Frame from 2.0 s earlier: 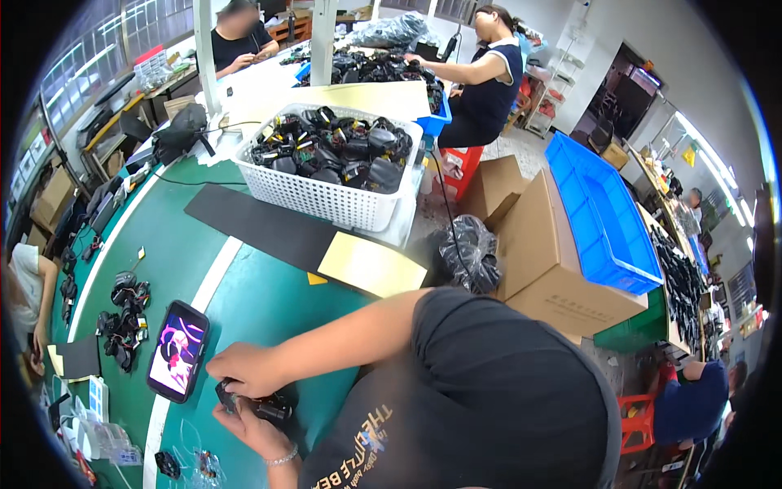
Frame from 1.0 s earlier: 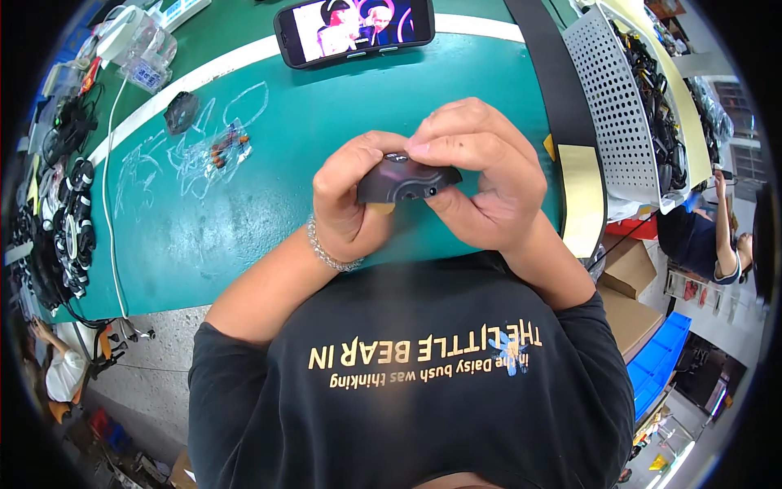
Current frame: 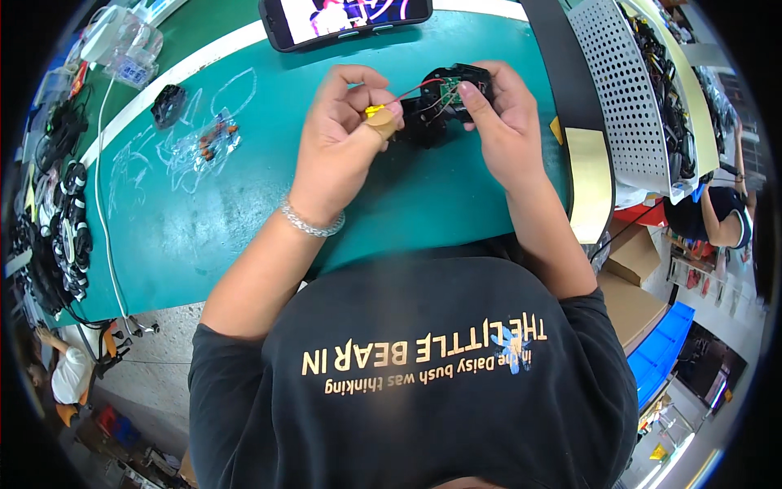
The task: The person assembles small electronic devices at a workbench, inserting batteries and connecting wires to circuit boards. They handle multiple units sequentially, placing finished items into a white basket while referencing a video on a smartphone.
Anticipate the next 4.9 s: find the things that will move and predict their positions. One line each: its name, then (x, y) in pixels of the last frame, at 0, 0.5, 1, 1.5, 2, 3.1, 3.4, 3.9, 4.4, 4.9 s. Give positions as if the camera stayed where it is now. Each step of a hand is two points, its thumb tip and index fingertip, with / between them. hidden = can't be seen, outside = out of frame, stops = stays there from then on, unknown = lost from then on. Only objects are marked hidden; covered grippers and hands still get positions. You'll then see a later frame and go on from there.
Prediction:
black plastic device housing with circuit board: (447, 98) (446, 96) (427, 105) (410, 117) (413, 95) (417, 112) (417, 112) (417, 112) (417, 112) (394, 142)
small silver battery with yellow tape: (376, 112) (364, 110) (462, 124) hidden hidden (398, 139) (393, 145) (376, 100) (378, 91) (359, 90)
black foam adhesive strip: hidden hidden hidden hidden hidden hidden hidden (598, 80) (456, 80) (394, 80)
left hand: (398, 110)/(387, 83) (388, 107)/(368, 73) (423, 150)/(422, 88) (413, 130)/(408, 102) (394, 170)/(435, 136) (423, 146)/(426, 125) (424, 154)/(414, 131) (398, 115)/(391, 101) (394, 97)/(395, 97) (376, 101)/(371, 83)
right hand: (460, 86)/(461, 80) (455, 81)/(451, 76) (424, 110)/(426, 82) (416, 121)/(411, 86) (450, 115)/(459, 85) (571, 124)/(573, 116) (575, 116)/(575, 112) (611, 81)/(604, 76) (488, 69)/(460, 61) (404, 80)/(399, 64)

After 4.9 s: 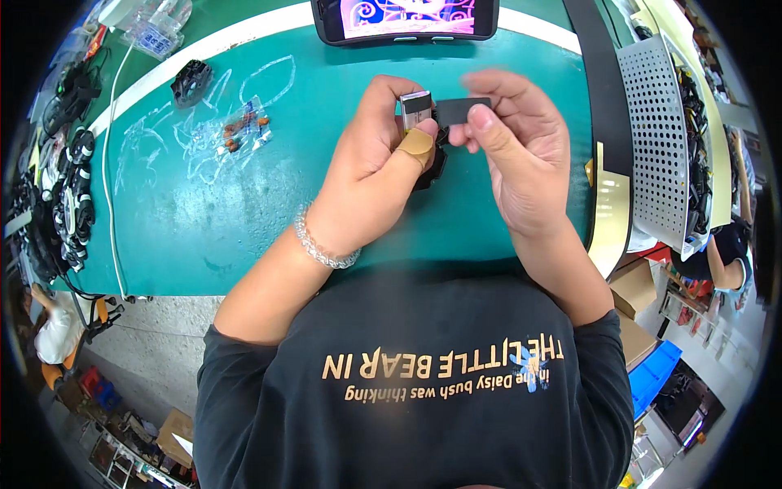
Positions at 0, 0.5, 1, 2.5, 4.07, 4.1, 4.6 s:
black plastic device housing with circuit board: (434, 161) hidden hidden (434, 174) hidden hidden (453, 241)
small silver battery with yellow tape: (415, 108) (424, 119) (427, 120) (448, 127) (456, 186) (456, 187) (453, 209)
black foam adhesive strip: (462, 111) (447, 118) (446, 123) (469, 127) (466, 194) (466, 194) (461, 211)
left hand: (433, 126)/(428, 102) (441, 141)/(438, 108) (447, 145)/(442, 114) (435, 150)/(443, 131) (442, 189)/(439, 173) (442, 190)/(438, 175) (442, 200)/(446, 173)
right hand: (472, 115)/(470, 94) (455, 125)/(468, 110) (453, 130)/(467, 115) (447, 139)/(457, 106) (472, 190)/(472, 170) (472, 194)/(471, 173) (472, 234)/(452, 184)

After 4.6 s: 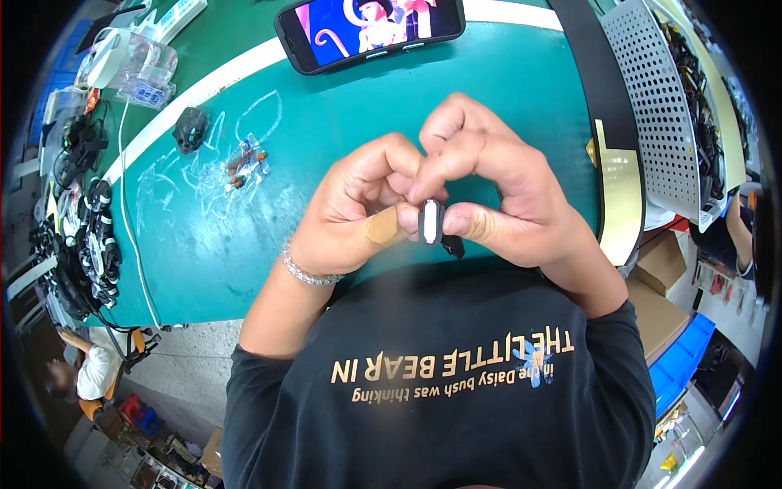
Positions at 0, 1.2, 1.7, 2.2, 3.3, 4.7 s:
black plastic device housing with circuit board: (452, 246) (413, 196) (411, 201) (411, 210) (411, 155) (418, 164)
small silver battery with yellow tape: (430, 221) (454, 143) (439, 138) (430, 145) (444, 104) (431, 118)
black foam adhesive strip: (439, 222) (465, 147) (450, 140) (437, 151) (431, 110) (439, 113)
left hand: (421, 214)/(424, 186) (422, 153)/(419, 145) (413, 151)/(412, 152) (416, 157)/(410, 136) (418, 157)/(390, 115) (419, 139)/(422, 126)
right hand: (444, 246)/(425, 198) (447, 154)/(459, 133) (443, 144)/(448, 129) (429, 157)/(431, 145) (433, 111)/(423, 107) (431, 128)/(432, 110)

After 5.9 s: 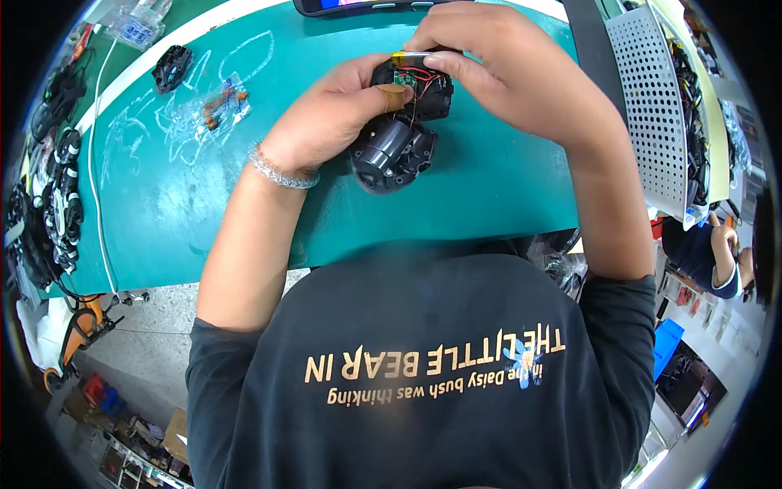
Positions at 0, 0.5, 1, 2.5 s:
black plastic device housing with circuit board: (407, 116) (394, 112) (382, 116) (451, 120)
small silver battery with yellow tape: (412, 59) (404, 58) (398, 66) (451, 129)
left hand: (410, 91)/(424, 77) (401, 89)/(420, 78) (392, 92)/(410, 82) (432, 144)/(434, 110)
right hand: (438, 60)/(437, 50) (429, 61)/(435, 53) (417, 74)/(426, 71) (442, 136)/(456, 105)

